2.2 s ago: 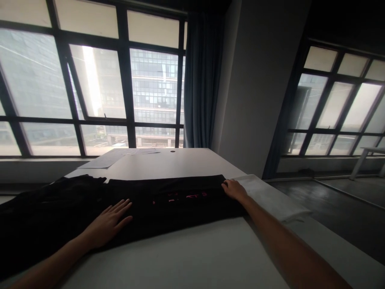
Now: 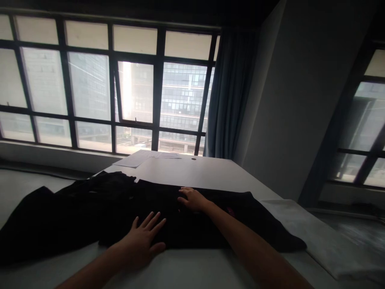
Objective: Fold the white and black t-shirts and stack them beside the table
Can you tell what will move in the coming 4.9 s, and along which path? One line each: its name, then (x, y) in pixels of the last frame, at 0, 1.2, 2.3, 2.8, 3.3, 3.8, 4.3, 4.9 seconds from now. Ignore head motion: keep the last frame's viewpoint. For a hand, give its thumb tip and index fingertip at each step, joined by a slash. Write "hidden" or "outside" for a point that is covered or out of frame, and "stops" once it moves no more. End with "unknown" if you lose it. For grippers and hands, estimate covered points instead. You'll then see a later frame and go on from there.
black t-shirt with pink print: (196, 218) (213, 205) (212, 238) (205, 249) (202, 244) (192, 219) (193, 214) (203, 232)
left hand: (165, 244)/(166, 220) (141, 226)/(153, 213) (181, 235)/(183, 239) (184, 240)/(179, 220) (176, 205)/(170, 213) (169, 183)/(170, 181) (179, 172)/(177, 169) (189, 252)/(192, 228)
right hand: (178, 199)/(178, 191) (236, 202)/(238, 196) (256, 257)/(260, 261) (235, 237)/(230, 225) (227, 232)/(233, 235) (204, 187)/(204, 184) (208, 177)/(209, 175) (226, 227)/(221, 216)

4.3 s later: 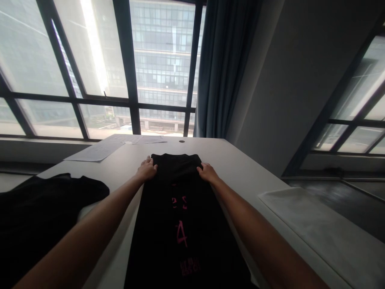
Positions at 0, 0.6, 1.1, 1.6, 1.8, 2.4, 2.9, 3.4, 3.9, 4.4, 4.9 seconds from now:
black t-shirt with pink print: (179, 218) (190, 280) outside outside outside hidden (181, 284) outside outside outside outside
left hand: (158, 165)/(156, 160) outside/(169, 282) unknown
right hand: (198, 168)/(199, 164) (227, 258)/(217, 233) unknown

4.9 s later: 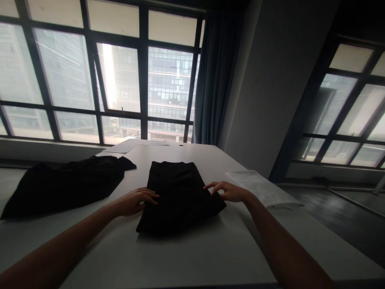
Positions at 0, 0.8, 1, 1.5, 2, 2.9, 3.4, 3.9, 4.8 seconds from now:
black t-shirt with pink print: (177, 197) (173, 183) (174, 183) (175, 184) (178, 204) (178, 198) stops
left hand: (144, 207)/(157, 205) (152, 186)/(152, 175) (151, 178)/(151, 168) (154, 190)/(154, 185) (148, 204)/(150, 201) (153, 175)/(152, 172) (174, 199)/(171, 188) (160, 183)/(154, 177) (164, 194)/(161, 184)
right hand: (213, 200)/(209, 201) (197, 187)/(196, 179) (198, 181)/(196, 172) (198, 186)/(198, 178) (209, 200)/(206, 199) (198, 177)/(198, 174) (179, 195)/(183, 185) (191, 185)/(195, 177) (197, 188)/(203, 192)

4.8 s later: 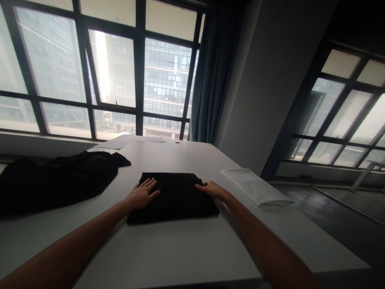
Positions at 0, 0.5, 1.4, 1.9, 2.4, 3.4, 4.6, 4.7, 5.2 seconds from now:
black t-shirt with pink print: (173, 197) (173, 196) (242, 168) (249, 179) stops
black Nike t-shirt: (60, 181) (60, 181) (60, 181) (60, 181) (49, 180) (149, 193) (158, 200) (158, 200) (161, 206)
left hand: (160, 191)/(157, 181) (155, 195)/(148, 183) (158, 194)/(156, 185) (159, 194)/(158, 186) (118, 172)/(112, 166) (147, 189)/(142, 180) (149, 184)/(148, 179) (152, 189)/(151, 182) (132, 201)/(134, 192)
right hand: (194, 185)/(199, 189) (195, 187)/(194, 187) (256, 152)/(258, 148) (234, 172)/(240, 171) (229, 183)/(227, 182) (183, 196)/(174, 189) (205, 185)/(207, 177) (205, 184)/(207, 176) (204, 182)/(204, 178)

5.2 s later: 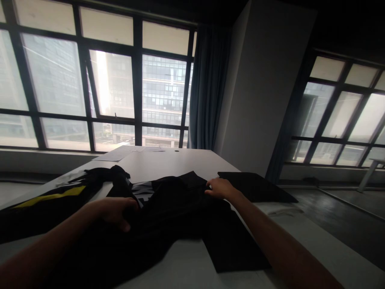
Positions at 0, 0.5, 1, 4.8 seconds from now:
black Nike t-shirt: (162, 225) (170, 206) (172, 198) (167, 204)
left hand: (131, 219)/(133, 209) (116, 213)/(129, 193) (147, 187)/(144, 178) (101, 202)/(101, 198)
right hand: (207, 194)/(207, 189) (207, 188)/(202, 187) (187, 185)/(190, 179) (219, 201)/(222, 191)

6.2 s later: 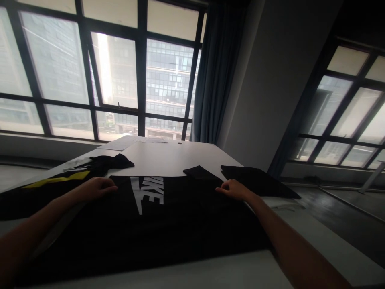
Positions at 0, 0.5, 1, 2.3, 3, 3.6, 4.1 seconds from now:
black Nike t-shirt: (165, 221) (162, 217) (158, 202) (157, 201) (160, 183) (176, 183) (187, 181)
left hand: (118, 189)/(115, 191) (118, 184)/(118, 180) (110, 174)/(113, 168) (120, 195)/(123, 184) (124, 190)/(130, 184) (158, 207)/(161, 198) (174, 220)/(179, 207)
right hand: (215, 188)/(220, 192) (200, 174)/(195, 167) (207, 156)/(207, 154) (201, 191)/(203, 181) (185, 167)/(189, 163) (185, 175)/(187, 173) (194, 196)/(189, 187)

